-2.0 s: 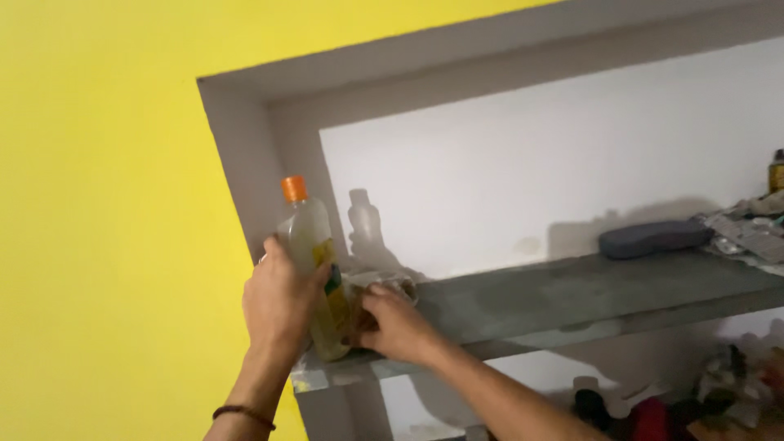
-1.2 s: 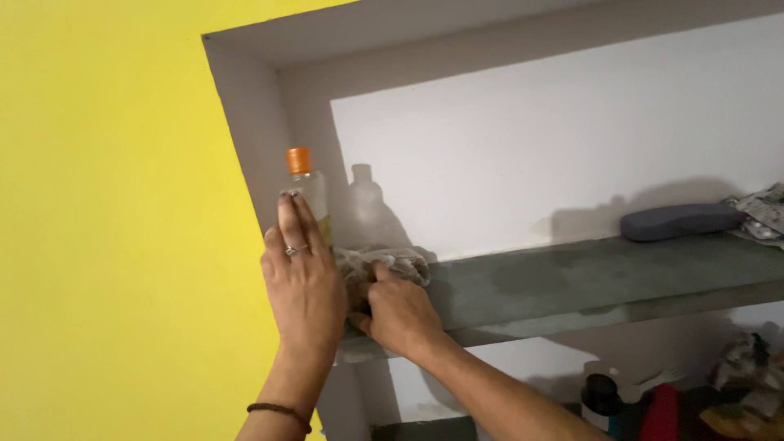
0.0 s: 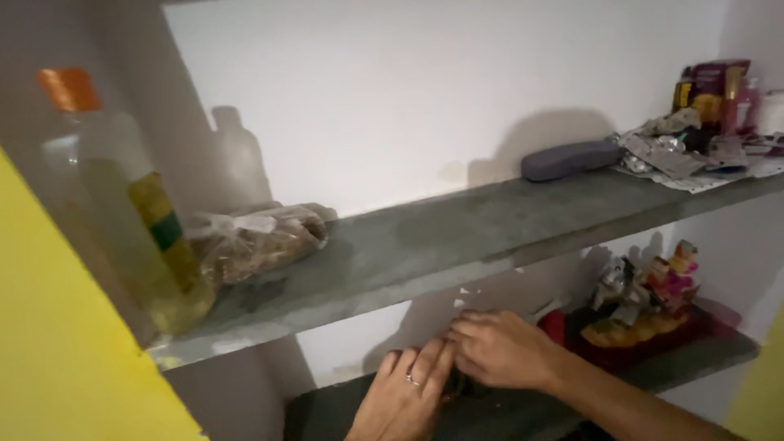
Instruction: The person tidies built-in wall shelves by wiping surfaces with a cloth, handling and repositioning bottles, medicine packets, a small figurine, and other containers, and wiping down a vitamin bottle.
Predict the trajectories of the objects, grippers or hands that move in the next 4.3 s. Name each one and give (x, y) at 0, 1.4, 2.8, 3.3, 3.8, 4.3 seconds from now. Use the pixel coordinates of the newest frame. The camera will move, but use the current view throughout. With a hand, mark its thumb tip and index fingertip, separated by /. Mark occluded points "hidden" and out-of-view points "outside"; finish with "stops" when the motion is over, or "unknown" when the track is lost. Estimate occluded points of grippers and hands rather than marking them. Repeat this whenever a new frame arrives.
stack of gold bangles: hidden (450, 371) (442, 359) (523, 337) (638, 231) (467, 184)
left hand: (433, 391)/(444, 342) (445, 380)/(439, 378) (445, 372)/(447, 371) (532, 348)/(532, 348) (655, 259)/(653, 248) (470, 191)/(476, 187)
right hand: (454, 358)/(454, 345) (477, 394)/(475, 391) (454, 357)/(453, 364) (540, 336)/(537, 341) (672, 231)/(673, 246) (482, 171)/(478, 179)

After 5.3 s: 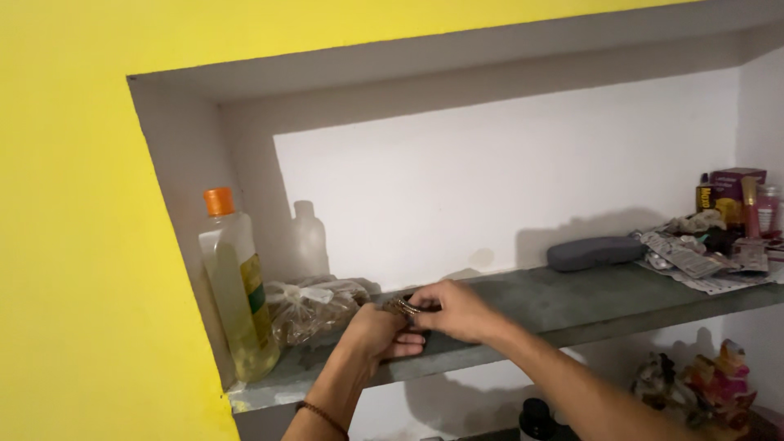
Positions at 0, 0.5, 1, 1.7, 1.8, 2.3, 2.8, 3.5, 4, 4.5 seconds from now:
knotted plastic bag of brown food: (315, 309) (294, 318) (314, 313) (410, 294) (424, 297) (401, 298) stops
stack of gold bangles: (404, 307) (415, 307) (416, 304) (453, 222) (421, 230) (311, 300) (282, 326) (278, 325) (274, 325) (280, 327)
left hand: (406, 313)/(417, 322) (359, 305)/(350, 295) (335, 301)/(329, 290) (441, 299)/(430, 277) (413, 298)/(398, 273) (320, 346)/(306, 337) (310, 339)/(307, 344) (307, 339)/(296, 344) (314, 342)/(301, 342) (315, 341)/(303, 346)
right hand: (413, 325)/(409, 314) (417, 325)/(415, 314) (419, 317)/(414, 301) (453, 233)/(449, 220) (428, 244)/(422, 230) (313, 308)/(308, 296) (303, 333)/(285, 322) (314, 321)/(295, 309) (307, 320)/(299, 312) (310, 315)/(302, 305)

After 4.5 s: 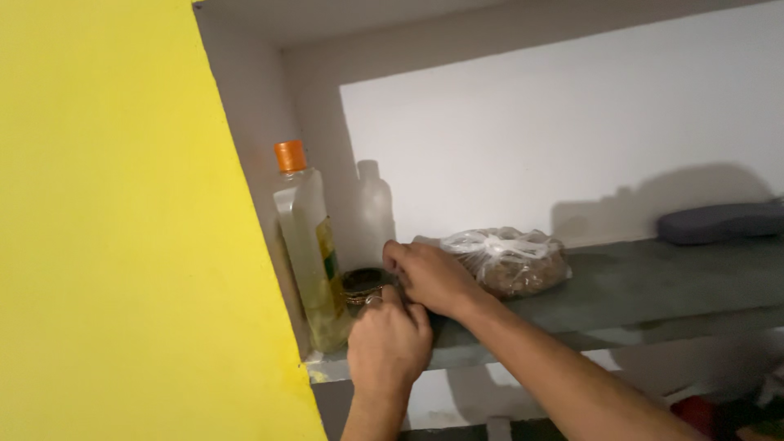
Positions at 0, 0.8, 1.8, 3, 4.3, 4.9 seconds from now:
left hand: (411, 302)/(395, 306) (515, 339)/(504, 321) outside outside outside outside
right hand: (401, 275)/(393, 264) (528, 331)/(511, 305) outside outside outside outside

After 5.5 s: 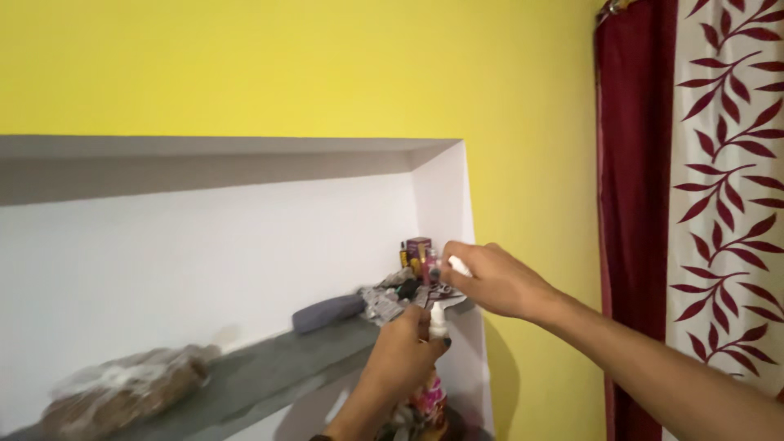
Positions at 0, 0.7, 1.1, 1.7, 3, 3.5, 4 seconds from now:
small white dropper bottle: (459, 266) (487, 265) (477, 280) hidden hidden (468, 287) (468, 287)
small white dropper bottle: (437, 322) (468, 270) (463, 266) (466, 270) (474, 285) stops
left hand: (445, 341)/(433, 327) (473, 281)/(466, 273) (466, 277)/(461, 269) (470, 282)/(464, 274) (467, 293)/(462, 265) (466, 281)/(465, 270) (486, 408)/(487, 396)
right hand: (442, 274)/(453, 276) (484, 273)/(486, 265) (483, 283)/(474, 277) (477, 280)/(472, 268) (487, 290)/(481, 279) (495, 307)/(496, 297) (501, 405)/(496, 394)

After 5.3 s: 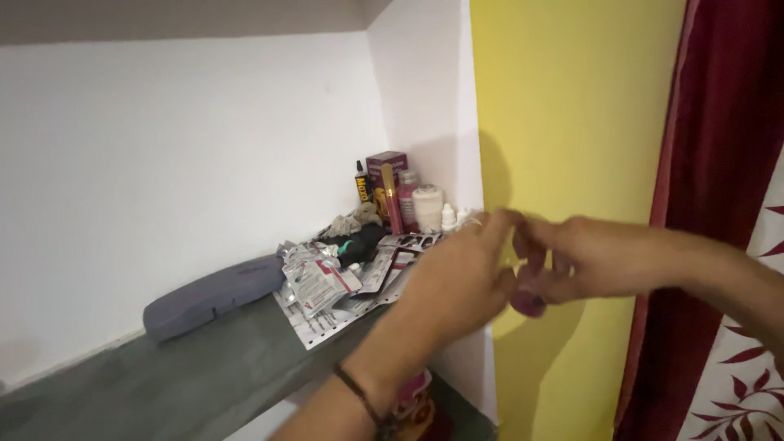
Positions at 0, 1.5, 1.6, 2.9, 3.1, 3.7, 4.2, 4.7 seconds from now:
small pink plastic cup: (529, 295) (443, 247) (440, 249) (418, 257) (423, 259) (434, 246) (443, 246) (454, 233)
left hand: (513, 276)/(509, 227) (401, 232)/(401, 230) (401, 235)/(401, 232) (410, 234)/(401, 235) (409, 229)/(401, 234) (407, 226)/(409, 220) (406, 268)/(419, 260) (406, 258)/(416, 254)
right hand: (522, 291)/(525, 266) (450, 254)/(454, 234) (448, 256)/(450, 235) (417, 277)/(432, 235) (418, 276)/(430, 231) (446, 257)/(448, 227) (442, 258)/(461, 225) (456, 242)/(475, 219)

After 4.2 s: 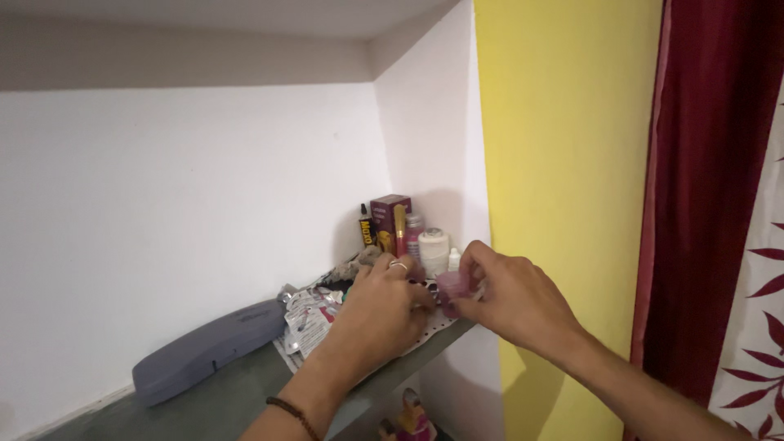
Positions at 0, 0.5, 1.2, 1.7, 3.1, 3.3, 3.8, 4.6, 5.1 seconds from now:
small pink plastic cup: (454, 294) (465, 281) (424, 308) (412, 304) (344, 380) (344, 380) (344, 380) hidden hidden
dark and silver medicine blister pack: (431, 292) (433, 282) (379, 330) (377, 338) (272, 428) (272, 428) (272, 428) hidden hidden
left hand: (418, 316)/(430, 308) (417, 306)/(426, 301) (388, 279)/(406, 280) (387, 273)/(399, 275) outside outside outside outside outside
right hand: (453, 306)/(470, 273) (466, 290)/(483, 267) (431, 323)/(440, 288) (412, 332)/(427, 278) outside outside outside outside outside

